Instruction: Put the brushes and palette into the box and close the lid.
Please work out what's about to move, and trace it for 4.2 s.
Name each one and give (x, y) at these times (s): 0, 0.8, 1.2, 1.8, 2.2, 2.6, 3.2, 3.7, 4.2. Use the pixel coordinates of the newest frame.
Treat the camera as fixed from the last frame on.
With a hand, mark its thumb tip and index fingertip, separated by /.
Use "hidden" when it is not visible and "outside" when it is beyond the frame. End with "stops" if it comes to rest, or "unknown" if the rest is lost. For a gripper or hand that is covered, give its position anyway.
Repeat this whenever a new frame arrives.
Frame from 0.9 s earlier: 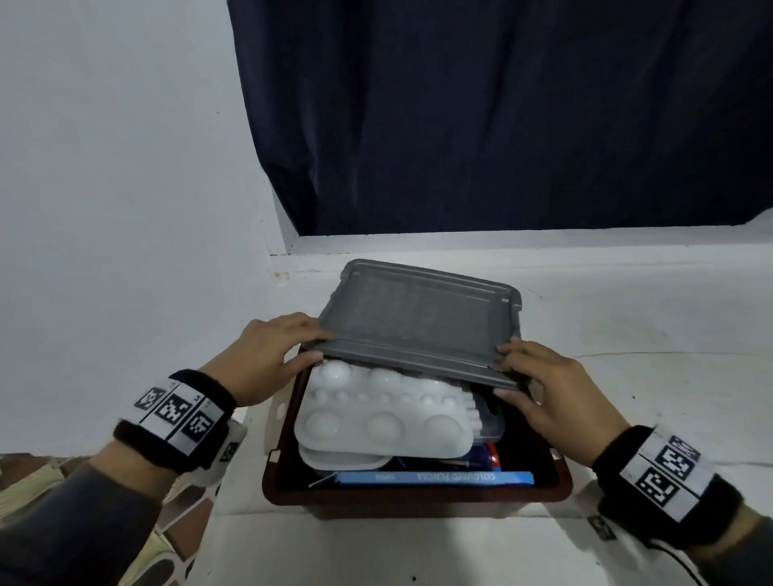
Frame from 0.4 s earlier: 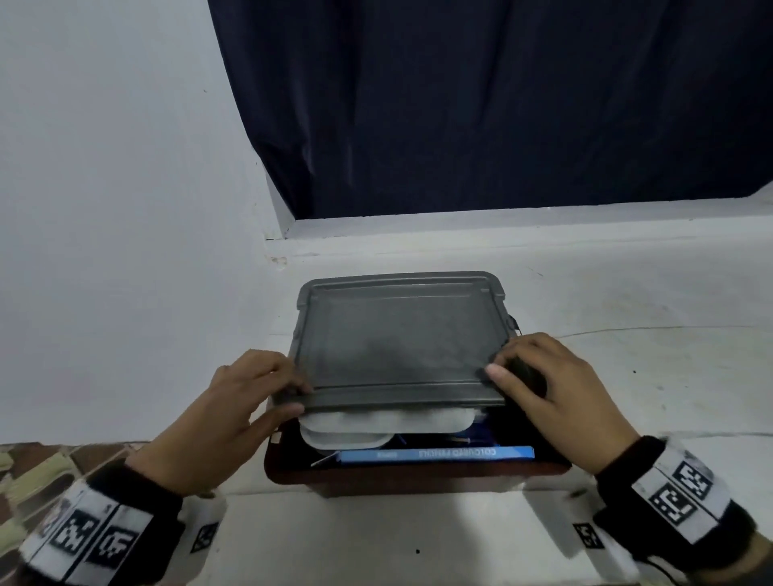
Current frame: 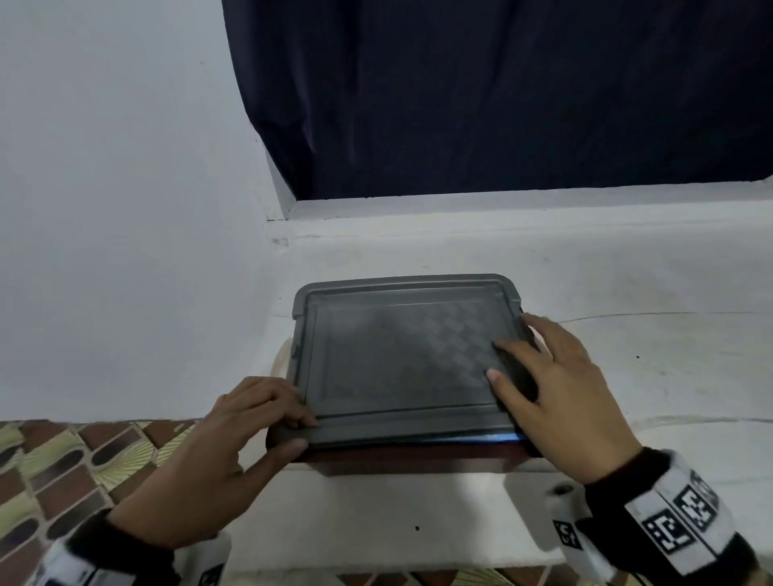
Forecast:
gray plastic lid: (405, 359) (406, 368) (408, 374) (415, 374) (415, 373) (414, 373) (411, 372) (407, 326) (393, 263)
red-brown storage box with white latches: (411, 417) (411, 417) (411, 417) (415, 416) (416, 415) (414, 414) (411, 410) (407, 360) (396, 295)
left hand: (305, 443)/(316, 434) (299, 376)/(294, 342) (286, 392)/(293, 346) (283, 386)/(279, 351) (287, 378)/(294, 346) (290, 377)/(295, 336) (313, 360)/(315, 330) (315, 318)/(304, 300) (318, 256)/(310, 247)
right hand: (493, 374)/(496, 346) (503, 381)/(512, 331) (517, 392)/(520, 345) (546, 366)/(528, 353) (531, 364)/(526, 339) (533, 365)/(531, 331) (507, 359)/(514, 322) (494, 322)/(502, 295) (464, 256)/(472, 241)

